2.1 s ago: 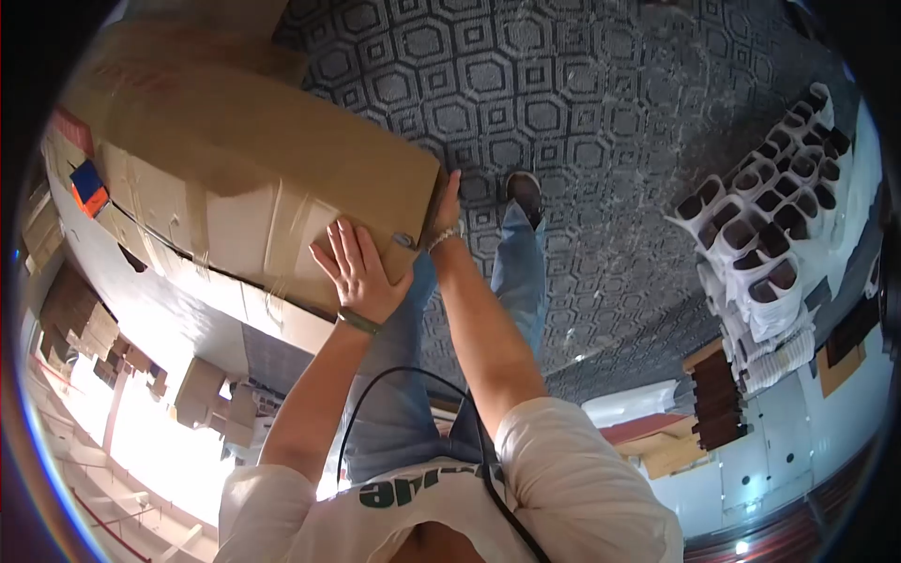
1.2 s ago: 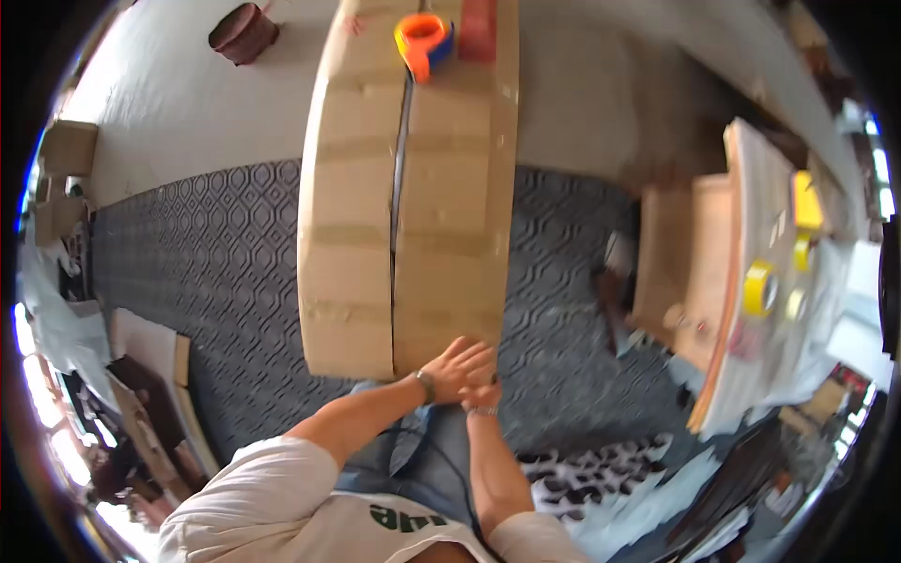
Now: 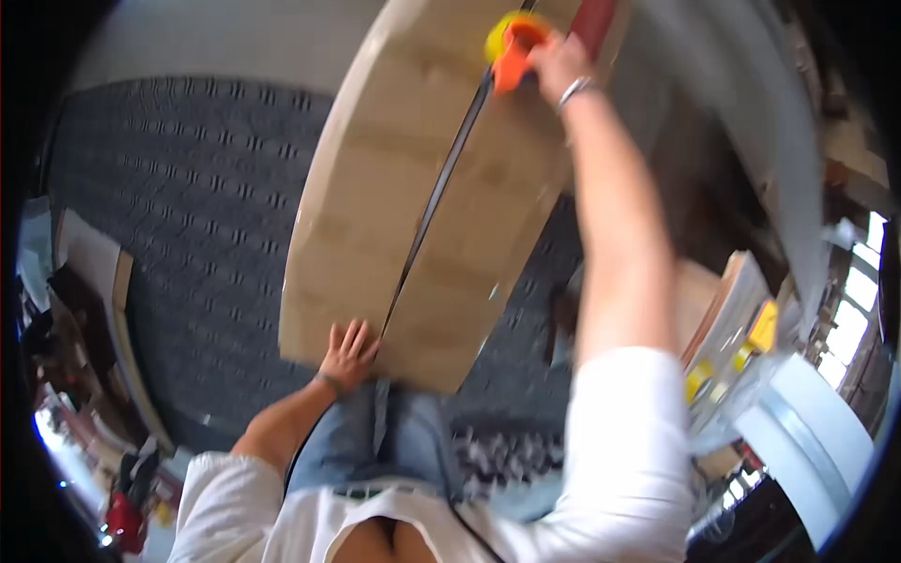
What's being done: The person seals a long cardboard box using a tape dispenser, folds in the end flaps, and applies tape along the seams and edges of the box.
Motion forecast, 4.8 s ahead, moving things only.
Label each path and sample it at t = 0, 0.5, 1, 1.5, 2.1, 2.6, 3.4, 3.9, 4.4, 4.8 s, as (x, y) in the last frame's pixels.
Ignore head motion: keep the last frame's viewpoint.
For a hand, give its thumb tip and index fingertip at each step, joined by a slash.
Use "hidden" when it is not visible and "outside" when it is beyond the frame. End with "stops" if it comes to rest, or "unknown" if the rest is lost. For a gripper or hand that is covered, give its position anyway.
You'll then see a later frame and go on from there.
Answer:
orange and blue tape dispenser with yellow tape: (518, 49) (512, 411) (442, 426) (433, 396) (422, 413) (411, 369) (393, 420) (389, 381) (375, 410) (382, 347)
left hand: (369, 363)/(379, 337) (409, 375)/(435, 368) (410, 371)/(431, 362) (407, 373)/(419, 361) (412, 376)/(418, 367) (406, 385)/(418, 366) (337, 357)/(357, 355) (346, 349)/(364, 346) (365, 379)/(378, 377) (354, 356)/(377, 358)
right hand: (537, 62)/(534, 55) (526, 415)/(540, 398) (441, 436)/(458, 417) (423, 404)/(439, 381) (410, 426)/(427, 406) (405, 371)/(419, 360) (389, 426)/(403, 413) (380, 380)/(395, 364) (364, 418)/(381, 401) (374, 347)/(391, 335)

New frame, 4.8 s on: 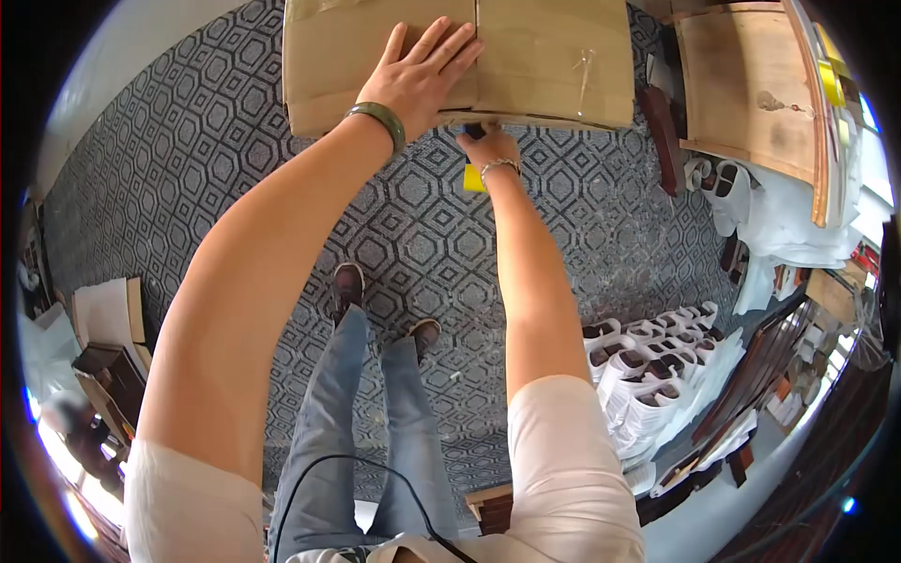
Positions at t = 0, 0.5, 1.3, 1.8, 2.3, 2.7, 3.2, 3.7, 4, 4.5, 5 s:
orange and blue tape dispenser with yellow tape: (474, 155) (463, 155) (477, 174) (440, 151) (413, 283) (408, 142) (334, 77) (399, 252) (398, 153) (272, 310) (197, 270)
left hand: (435, 94)/(480, 45) (357, 101)/(379, 40) (392, 79)/(409, 28) (397, 109)/(412, 44) (382, 113)/(413, 39) (340, 132)/(364, 39) (343, 11)/outside (382, 110)/(427, 62) (371, 112)/(422, 70) (316, 244)/(297, 220) (235, 233)/(221, 205)
right hand: (463, 147)/(482, 131) (456, 165)/(484, 113) (463, 193)/(485, 146) (426, 155)/(448, 141) (408, 286)/(425, 258) (391, 170)/(423, 112) (310, 117)/(342, 85) (378, 272)/(394, 235) (363, 160)/(377, 146) (241, 324)/(291, 317) (167, 273)/(202, 276)

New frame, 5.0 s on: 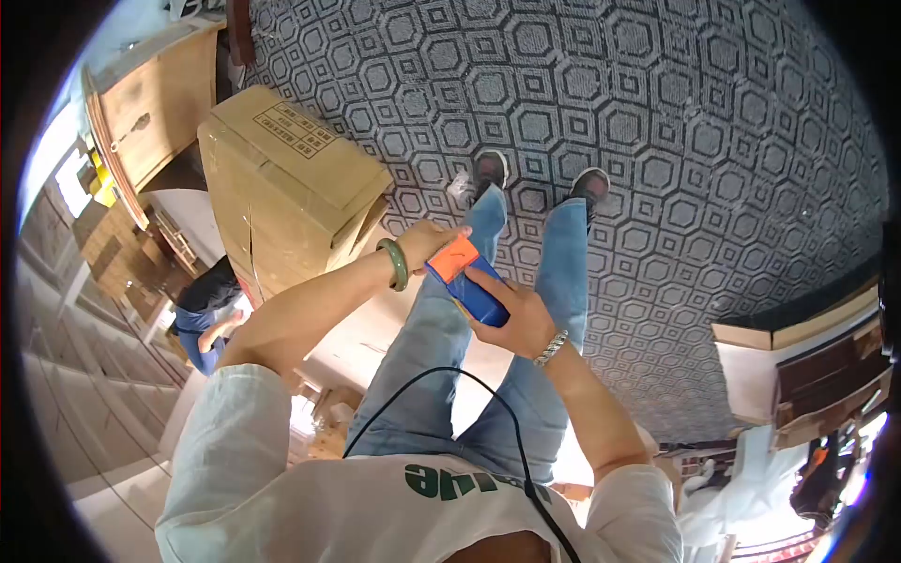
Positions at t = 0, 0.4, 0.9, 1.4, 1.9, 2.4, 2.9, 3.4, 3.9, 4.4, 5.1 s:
orange and blue tape dispenser with yellow tape: (466, 281) (431, 205) (394, 192) (436, 245) (396, 214) (347, 176) (410, 280) (410, 265) (361, 384) (121, 199) (168, 3)
long cardboard box: (289, 197) (289, 197) (289, 197) (289, 197) (290, 206) (302, 221) (295, 203) (298, 238) stops
left hand: (458, 235)/(439, 258) (379, 110)/(359, 114) (308, 122)/(295, 120) (285, 127)/(283, 112) (362, 157)/(355, 154) (316, 110)/(310, 94) (360, 176)/(359, 157) (380, 222)/(379, 200) (327, 290)/(381, 318) (183, 96)/(209, 146) (213, 11)/(221, 25)
right hand: (479, 319)/(470, 275) (437, 223)/(433, 189) (403, 202)/(397, 171) (446, 257)/(432, 230) (379, 243)/(376, 236) (352, 157)/(339, 145) (402, 276)/(392, 258) (404, 273)/(403, 245) (398, 428)/(343, 363) (135, 250)/(106, 198) (163, 2)/outside

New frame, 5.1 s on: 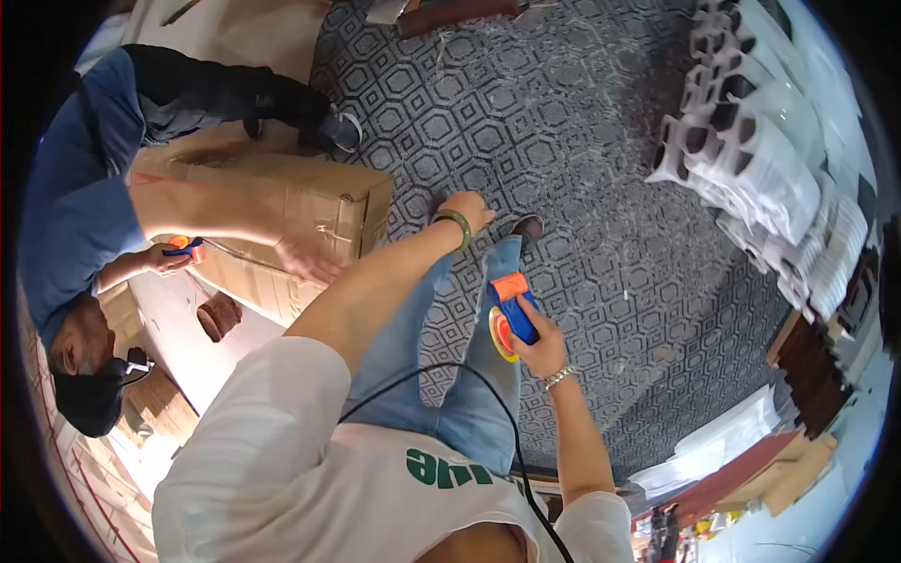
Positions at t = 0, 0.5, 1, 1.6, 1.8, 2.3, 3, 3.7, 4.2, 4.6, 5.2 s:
orange and blue tape dispenser with yellow tape: (512, 312) (417, 195) (403, 174) (405, 177) (406, 173) (442, 216) (402, 193) (398, 132) (375, 152) (382, 152) (375, 158)
left hand: (491, 217)/(473, 223) (377, 144)/(368, 146) (336, 150)/(330, 157) (314, 162)/(304, 161) (393, 170)/(379, 165) (379, 201)/(363, 180) (304, 171)/(300, 154) (307, 142)/(316, 142) (368, 132)/(373, 159) (364, 126)/(369, 154) (351, 138)/(351, 162)
right hand: (511, 338)/(520, 300) (424, 214)/(424, 186) (412, 180)/(401, 160) (410, 178)/(398, 167) (409, 172)/(396, 162) (446, 221)/(435, 209) (400, 196)/(394, 192) (397, 128)/(385, 133) (400, 172)/(376, 143) (407, 179)/(384, 144) (398, 181)/(379, 147)

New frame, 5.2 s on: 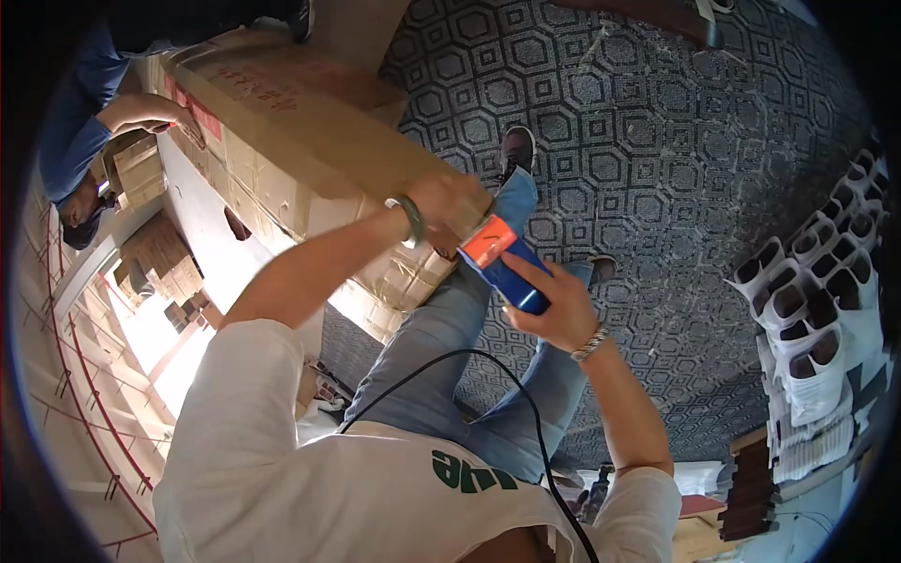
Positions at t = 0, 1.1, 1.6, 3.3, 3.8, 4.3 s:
orange and blue tape dispenser with yellow tape: (503, 265) (493, 225) (494, 231) (504, 325) (493, 299) (500, 331)
left hand: (469, 175)/(458, 202) (428, 210)/(424, 205) (454, 272)/(460, 253) (493, 251)/(497, 230) (484, 222)/(490, 201) (489, 243)/(496, 220)
right hand: (521, 309)/(514, 258) (496, 236)/(476, 203) (497, 244)/(481, 209) (509, 345)/(510, 311) (475, 301)/(486, 276) (467, 313)/(475, 295)

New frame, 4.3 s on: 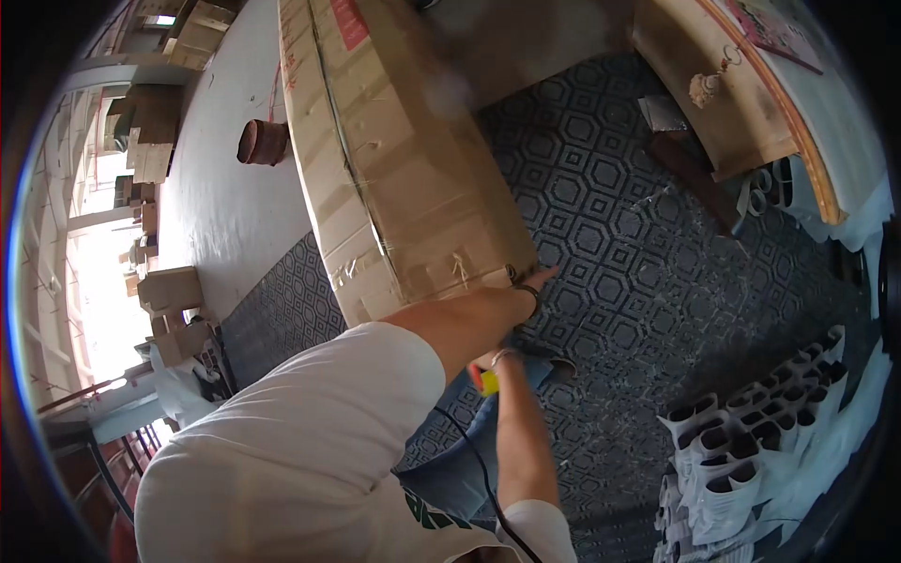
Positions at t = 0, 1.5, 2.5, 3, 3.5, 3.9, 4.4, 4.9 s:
orange and blue tape dispenser with yellow tape: (484, 376) (761, 363) outside (367, 10) (437, 124) (523, 440) (512, 478) (411, 511)
long cardboard box: (394, 169) (375, 135) (390, 126) (390, 126) (390, 126) (390, 126) (390, 126) hidden
left hand: (521, 294)/(533, 280) (507, 297)/(485, 279) (402, 27)/(412, 28) (278, 65)/(318, 68) (299, 230)/(409, 211) outside/(512, 545) (688, 505)/(689, 490) (666, 448)/(679, 436)
right hand: (465, 345)/(475, 334) (750, 352)/(748, 316) outside outside/(375, 35) (465, 71)/(497, 110) (535, 432)/(547, 417) (548, 470)/(551, 470) (400, 509)/(404, 491)

